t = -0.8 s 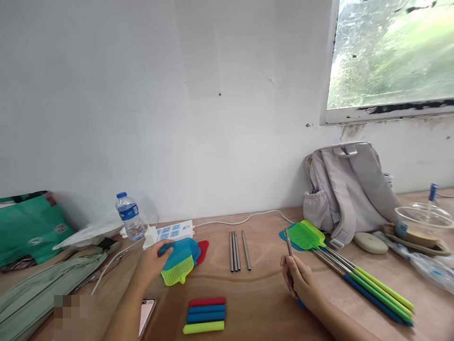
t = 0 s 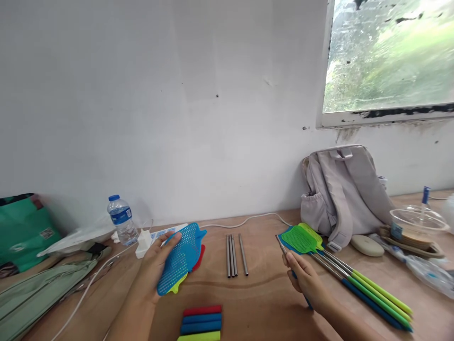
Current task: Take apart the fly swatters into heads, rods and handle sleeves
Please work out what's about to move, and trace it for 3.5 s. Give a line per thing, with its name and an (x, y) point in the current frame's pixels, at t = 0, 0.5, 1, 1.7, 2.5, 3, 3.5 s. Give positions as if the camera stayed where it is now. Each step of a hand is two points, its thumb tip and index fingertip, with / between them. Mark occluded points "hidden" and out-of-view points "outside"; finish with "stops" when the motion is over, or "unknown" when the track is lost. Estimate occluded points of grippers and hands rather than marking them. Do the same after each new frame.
blue swatter head: (180, 258) (208, 282) (208, 290) (213, 293) (243, 266) (303, 240) (303, 243)
metal rod with blue handle: (294, 274) (288, 262) (280, 276) (275, 278) (288, 278) (323, 261) (354, 283)
left hand: (182, 235)/(179, 231) (212, 257)/(212, 250) (215, 268)/(214, 257) (222, 270)/(213, 263) (206, 251)/(202, 251) (213, 281)/(215, 289) (196, 340)/(204, 334)
right hand: (287, 254)/(288, 269) (280, 268)/(272, 264) (279, 279)/(267, 267) (277, 284)/(267, 276) (303, 283)/(284, 276) (331, 266)/(315, 260) (242, 267)/(245, 270)

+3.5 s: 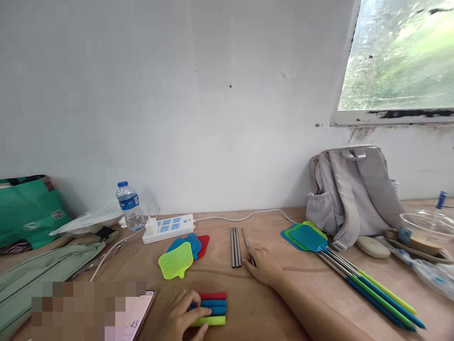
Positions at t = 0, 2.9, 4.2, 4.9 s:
lime green swatter head: (176, 260) (176, 260) (262, 255) (258, 251)
lime green handle sleeve: (209, 321) outside outside outside
metal rod: (248, 246) (312, 320) (302, 294) (294, 295)
left hand: (202, 322)/(210, 317) outside (256, 267)/(251, 269) (267, 257)/(257, 250)
right hand: (246, 258)/(248, 261) (286, 309)/(283, 326) (290, 281)/(290, 297) (282, 286)/(282, 296)

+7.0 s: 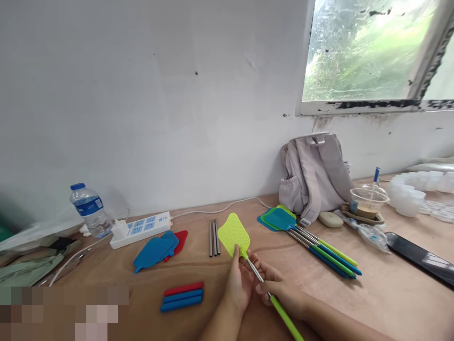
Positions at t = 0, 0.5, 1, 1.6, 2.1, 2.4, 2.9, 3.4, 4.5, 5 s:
lime green swatter head: (233, 235) (276, 202) (279, 220) stops
lime green handle sleeve: (286, 319) (351, 263) (346, 261) (341, 260) stops
metal rod: (257, 274) (306, 235) (304, 233) (307, 238) stops
blue handle sleeve: (182, 303) (182, 303) (182, 303) (182, 303) (190, 305) (190, 307) (189, 316) (213, 318) (212, 330) outside
metal rod: (217, 238) (217, 238) (217, 238) (217, 238) (219, 237) (220, 237) (236, 253) (255, 258) (265, 292) (262, 296)
left hand: (240, 245)/(246, 251) (261, 267)/(263, 265) (234, 330)/(244, 338) (179, 300)/(190, 289) (182, 305)/(193, 299) (185, 308)/(194, 304) (188, 319)/(195, 316) (218, 325)/(223, 318) (223, 326)/(228, 310) (224, 338)/(226, 323)
right hand: (259, 290)/(256, 278) (305, 242)/(295, 227) (314, 242)/(306, 235) (271, 279)/(261, 280) (224, 256)/(219, 252) (224, 258)/(220, 254) (235, 280)/(240, 282) (257, 279)/(260, 287) (260, 290)/(249, 309) (254, 293)/(230, 304)

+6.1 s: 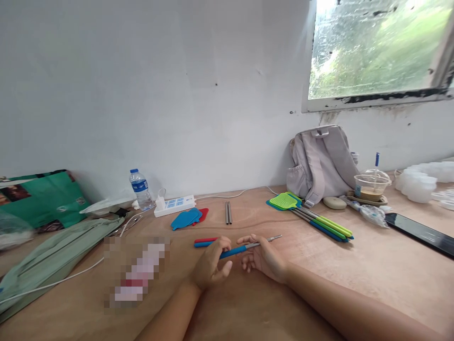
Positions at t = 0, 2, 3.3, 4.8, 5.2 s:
blue handle sleeve: (233, 252) (278, 269) (268, 246) (288, 230) (302, 236)
metal rod: (264, 242) (264, 230) (249, 234) (273, 220) (300, 212)
blue swatter head: (184, 219) (199, 200) (219, 221) (247, 201) (287, 199)
left hand: (229, 260)/(231, 255) (200, 215)/(193, 207) (226, 221)/(220, 221) (233, 245)/(236, 239) (201, 245)/(207, 240)
right hand: (249, 236)/(239, 245) (255, 239)/(265, 245) (256, 244)/(250, 242) (280, 231)/(274, 223) (308, 221)/(301, 221)

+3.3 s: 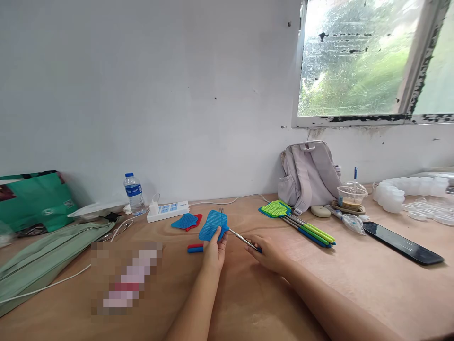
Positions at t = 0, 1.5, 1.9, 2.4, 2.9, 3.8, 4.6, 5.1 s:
blue handle sleeve: (259, 249) (277, 236) (291, 241) (307, 247) stops
metal rod: (242, 239) (264, 226) (289, 220) (278, 233) stops
blue swatter head: (214, 226) (241, 208) (278, 207) (256, 220) stops
blue handle sleeve: (195, 251) (195, 251) (203, 247) (203, 249) (202, 254) (204, 252) (209, 261) (211, 263)
metal rod: (224, 219) (224, 219) (224, 219) (224, 219) (222, 221) (231, 225) (234, 236) (253, 260)
left hand: (220, 227)/(214, 227) (227, 249)/(230, 244) (195, 250)/(201, 245) (201, 253)/(207, 249) (207, 257)/(211, 254) (211, 242)/(213, 248) (214, 268)/(217, 263) (213, 270)/(220, 265)
right hand: (248, 249)/(243, 247) (271, 237)/(266, 230) (296, 228)/(290, 228) (245, 250)/(239, 251) (221, 237)/(221, 228) (236, 238)/(233, 236) (247, 257)/(235, 258) (237, 264)/(230, 264)

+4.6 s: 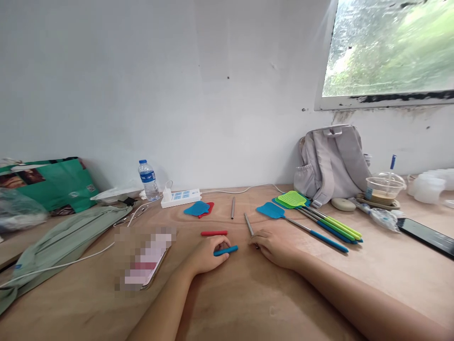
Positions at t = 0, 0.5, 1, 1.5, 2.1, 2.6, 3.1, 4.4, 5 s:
blue handle sleeve: (226, 251) (227, 253) (228, 253) (230, 251) (239, 252) (246, 253) (241, 246) (310, 223) (299, 223)
metal rod: (249, 225) (269, 251) (267, 249) (267, 248) (260, 249) (273, 246) (270, 238) (275, 230) (270, 233)
blue swatter head: (197, 209) (197, 209) (197, 209) (197, 209) (197, 209) (197, 209) (199, 208) hidden (236, 260)
left hand: (227, 256)/(230, 251) (226, 258)/(233, 253) (230, 258)/(235, 254) (233, 251)/(236, 251) (240, 251)/(240, 243) (246, 255)/(243, 253) (194, 221)/(196, 212) unknown
right hand: (261, 247)/(248, 248) (251, 253)/(243, 253) (251, 253)/(245, 251) (254, 254)/(249, 249) (257, 257)/(252, 245) (263, 258)/(258, 247) (262, 250)/(250, 244) (283, 213)/(277, 229) (272, 217)/(273, 230)

